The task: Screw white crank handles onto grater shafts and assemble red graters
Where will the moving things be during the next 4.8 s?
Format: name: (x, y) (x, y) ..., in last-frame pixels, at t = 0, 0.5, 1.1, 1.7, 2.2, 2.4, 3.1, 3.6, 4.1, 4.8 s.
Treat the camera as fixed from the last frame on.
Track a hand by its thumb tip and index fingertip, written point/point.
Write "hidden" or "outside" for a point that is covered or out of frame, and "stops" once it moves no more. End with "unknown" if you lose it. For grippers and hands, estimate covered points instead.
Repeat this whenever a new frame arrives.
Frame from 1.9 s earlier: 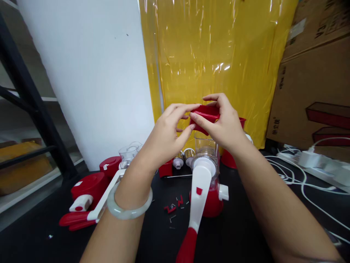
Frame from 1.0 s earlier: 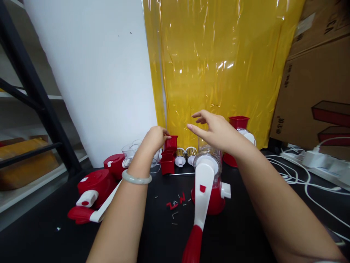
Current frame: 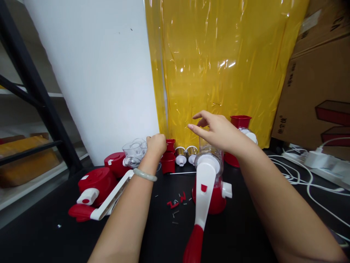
spare white crank handle with red grip: (110, 199) (110, 199) (117, 206) (108, 194) (119, 184) (120, 185) (128, 185) stops
flat white handle cover strip: hidden hidden (125, 207) (125, 207) (125, 207) (125, 207) (126, 206) (124, 197) (125, 199) hidden
left hand: (166, 143)/(164, 143) (175, 132)/(171, 125) (109, 212)/(99, 208) (100, 211)/(91, 221) (113, 194)/(102, 202) (113, 194)/(101, 206) (125, 226)/(114, 223) (112, 217)/(112, 210) (111, 211)/(110, 203) (149, 207)/(152, 188)
right hand: (187, 126)/(191, 120) (188, 127)/(191, 120) (190, 135)/(192, 126) stops

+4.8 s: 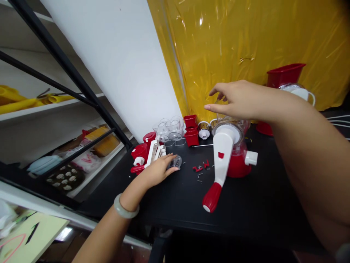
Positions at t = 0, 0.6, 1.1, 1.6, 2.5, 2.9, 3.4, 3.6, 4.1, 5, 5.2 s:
left hand: (177, 169)/(178, 156) (172, 167)/(173, 151) (169, 166)/(171, 153) (169, 167)/(171, 154) (166, 169)/(172, 152) (162, 168)/(174, 152) (162, 169)/(175, 153) (162, 167)/(174, 154) (162, 166)/(174, 152) (162, 170)/(173, 149) (161, 171)/(172, 148)

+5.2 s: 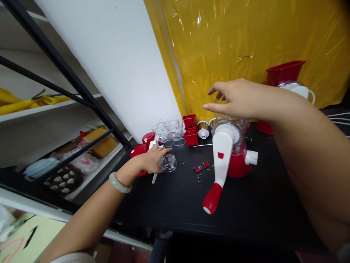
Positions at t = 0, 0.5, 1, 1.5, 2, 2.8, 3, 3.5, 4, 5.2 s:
white crank handle with red grip: (220, 169) (220, 169) (220, 169) (220, 169) (216, 164) (203, 162) (208, 144) (201, 144) stops
flat white handle cover strip: (155, 176) (157, 171) (158, 165) stops
metal grating drum: (227, 130) (227, 130) (227, 130) (227, 130) (241, 129) (242, 135) (239, 136) (227, 134) (231, 135) (229, 136)
clear plastic grater housing: (231, 127) (231, 127) (231, 127) (233, 128) (243, 126) (241, 126) (238, 128) (226, 127) stops
red grater base with white knob: (238, 162) (238, 162) (238, 162) (238, 162) (241, 161) (237, 172) (237, 175) (226, 172) (226, 172) (224, 174)
left hand: (161, 171)/(171, 148) (156, 184)/(150, 185) (157, 176)/(151, 183) (169, 158)/(163, 172) (237, 148)/(221, 130) (216, 148)/(214, 125) (213, 150)/(210, 137) (205, 148)/(204, 135) (206, 146)/(203, 133) (203, 146)/(202, 135)
right hand: (202, 108)/(206, 96) (201, 109)/(206, 95) (201, 109)/(207, 95) (206, 111)/(213, 101) (211, 107)/(219, 100) (268, 89)/(263, 97) (263, 119)/(267, 122) (236, 135)/(225, 111) (238, 135)/(228, 110) (238, 138)/(227, 110)

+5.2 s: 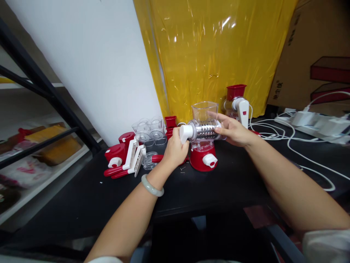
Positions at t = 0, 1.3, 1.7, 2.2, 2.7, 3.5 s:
white crank handle with red grip: (183, 139) (176, 160) (180, 162) (149, 157) (167, 165) (167, 166)
metal grating drum: (206, 131) (206, 130) (206, 130) (220, 126) (214, 128) (219, 128)
clear plastic grater housing: (205, 124) (203, 124) (203, 124) (220, 122) (209, 125) (209, 125)
left hand: (185, 141)/(184, 132) (193, 126)/(184, 131) (190, 125)/(185, 131) (151, 114)/(151, 128) (175, 126)/(171, 141) (184, 140)/(173, 144)
right hand: (212, 130)/(203, 112) (212, 140)/(205, 136) (212, 140)/(205, 137) (226, 133)/(219, 130) (219, 136)/(214, 131) (225, 120)/(224, 122)

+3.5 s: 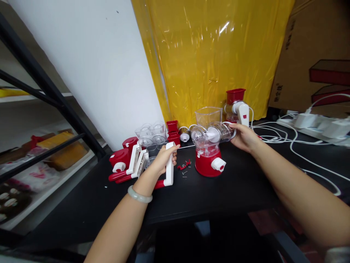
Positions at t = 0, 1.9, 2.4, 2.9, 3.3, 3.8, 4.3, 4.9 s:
metal grating drum: (220, 132) hidden (201, 129) (205, 131) stops
left hand: (185, 145)/(174, 148) (181, 141)/(170, 146) (180, 142)/(169, 146) (181, 144)/(168, 146) (183, 149)/(170, 146) (180, 152)/(173, 151) (182, 156)/(176, 152) (188, 152)/(186, 144)

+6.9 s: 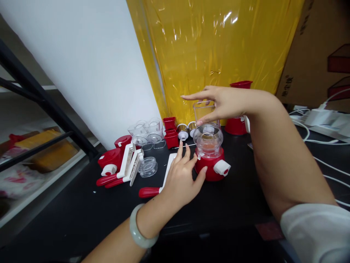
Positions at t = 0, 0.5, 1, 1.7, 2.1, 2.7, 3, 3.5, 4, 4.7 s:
clear plastic grater housing: (208, 130) (215, 127) (225, 124) (228, 125) (226, 128) (212, 143) (208, 146) (209, 152) stops
red grater base with white knob: (211, 165) (211, 165) (211, 162) (210, 161) (211, 161) (169, 163) (167, 160) (163, 149) (155, 117) (98, 110)
left hand: (204, 168)/(200, 156) (202, 167)/(201, 147) (201, 168)/(204, 152) (216, 179)/(207, 138) (219, 177)/(204, 138) (173, 179)/(162, 142) (169, 175)/(161, 140) (162, 167)/(155, 129) (145, 134)/(132, 107) (110, 116)/(79, 108)
right hand: (196, 126)/(183, 99) (204, 122)/(198, 93) (216, 112)/(212, 92) (220, 117)/(217, 96) (213, 117)/(211, 100) (206, 138)/(198, 124) (203, 145)/(191, 131) (186, 158)/(161, 125) (158, 146)/(154, 84) (163, 131)/(154, 102)

